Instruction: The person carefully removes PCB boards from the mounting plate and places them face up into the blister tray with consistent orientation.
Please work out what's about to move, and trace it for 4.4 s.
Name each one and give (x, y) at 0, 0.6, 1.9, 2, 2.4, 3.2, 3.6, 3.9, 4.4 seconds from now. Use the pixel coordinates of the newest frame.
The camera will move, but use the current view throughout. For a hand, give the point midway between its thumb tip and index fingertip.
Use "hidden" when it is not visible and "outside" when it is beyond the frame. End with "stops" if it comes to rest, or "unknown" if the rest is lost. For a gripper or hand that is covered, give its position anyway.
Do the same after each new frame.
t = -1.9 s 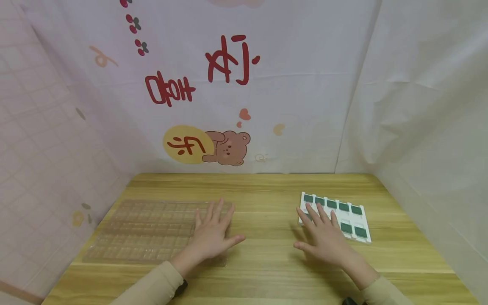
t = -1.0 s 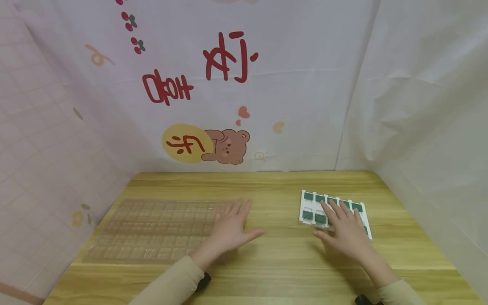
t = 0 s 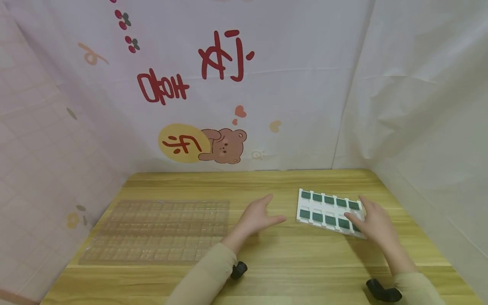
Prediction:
white plastic mounting plate: (330, 213) (331, 213) (332, 213) (331, 213) (327, 214) (320, 217) (317, 218) (314, 218) (307, 219)
small green PCB board: (306, 195) (306, 195) (306, 195) (306, 195) (302, 196) (294, 202) (289, 203) (286, 203) (282, 204)
small green PCB board: (305, 214) (304, 215) (305, 215) (304, 215) (301, 216) (295, 223) (292, 225) (289, 226) (283, 227)
left hand: (279, 207) (288, 205) (293, 204) (294, 204) (293, 203) (288, 216) (286, 216) (283, 216) (276, 213)
right hand: (354, 206) (365, 207) (363, 213) (363, 213) (359, 212) (351, 213) (347, 214) (344, 214) (338, 214)

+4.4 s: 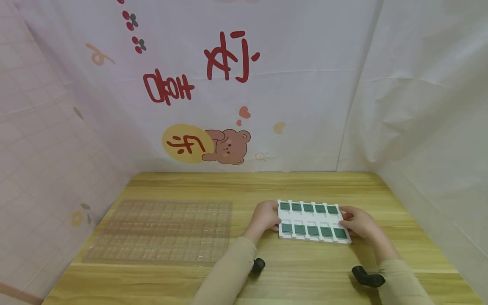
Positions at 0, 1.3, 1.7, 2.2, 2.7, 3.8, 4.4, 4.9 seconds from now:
white plastic mounting plate: (311, 221) (296, 222) (293, 222) (289, 223) (284, 223) (276, 223) stops
small green PCB board: (285, 206) (270, 207) (267, 208) (263, 209) (258, 210) (251, 211) stops
small green PCB board: (287, 229) (272, 230) (268, 231) (264, 232) (260, 233) (251, 234) stops
left hand: (279, 215) (264, 217) (260, 218) (256, 219) (252, 221) (244, 222) (242, 223) (241, 226)
right hand: (342, 217) (326, 217) (323, 218) (318, 218) (314, 218) (306, 219) stops

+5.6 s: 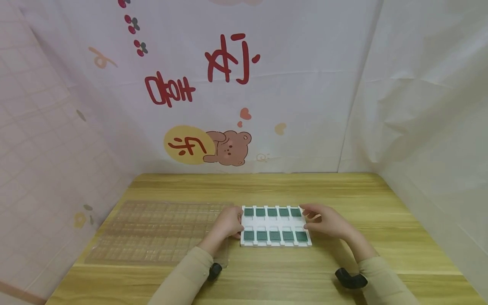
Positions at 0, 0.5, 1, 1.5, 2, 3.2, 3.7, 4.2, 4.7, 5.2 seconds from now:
left hand: (242, 225) (244, 220) (246, 213) (245, 207) (249, 204) (253, 208) (251, 213) stops

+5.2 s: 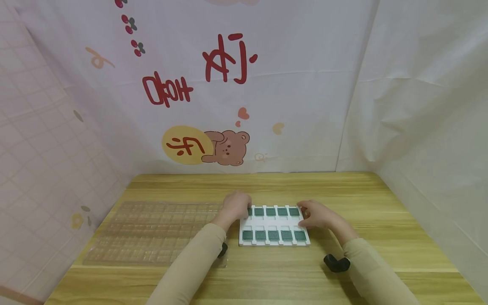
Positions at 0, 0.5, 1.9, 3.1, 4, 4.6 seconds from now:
small green PCB board: (249, 212) (249, 211) (249, 210) (234, 207) (210, 206) (203, 205)
left hand: (247, 214) (247, 214) (250, 212) (236, 211) (209, 210) (203, 208)

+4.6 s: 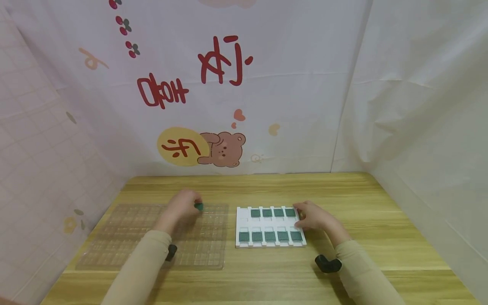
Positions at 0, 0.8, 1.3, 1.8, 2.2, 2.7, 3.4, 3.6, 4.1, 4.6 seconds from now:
left hand: (199, 209) (199, 211) (197, 213) (197, 213) (200, 209) (204, 204) (218, 205) (222, 207) (232, 216) (241, 225)

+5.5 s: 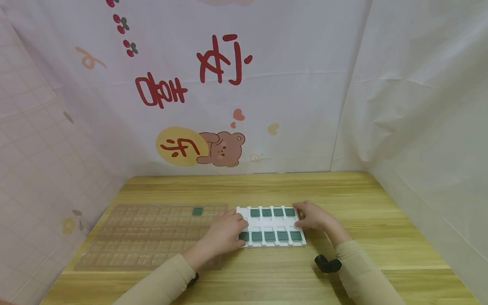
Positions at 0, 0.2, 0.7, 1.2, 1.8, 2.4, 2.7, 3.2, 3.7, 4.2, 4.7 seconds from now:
small green PCB board: (244, 236) (244, 236) (244, 236) (244, 236) (245, 236) (244, 236) (244, 235) (244, 231) (238, 220) (228, 210) (216, 203)
left hand: (245, 239) (245, 240) (244, 242) (243, 242) (241, 241) (243, 241) (243, 240) (245, 235) (240, 224) (229, 214) (219, 206)

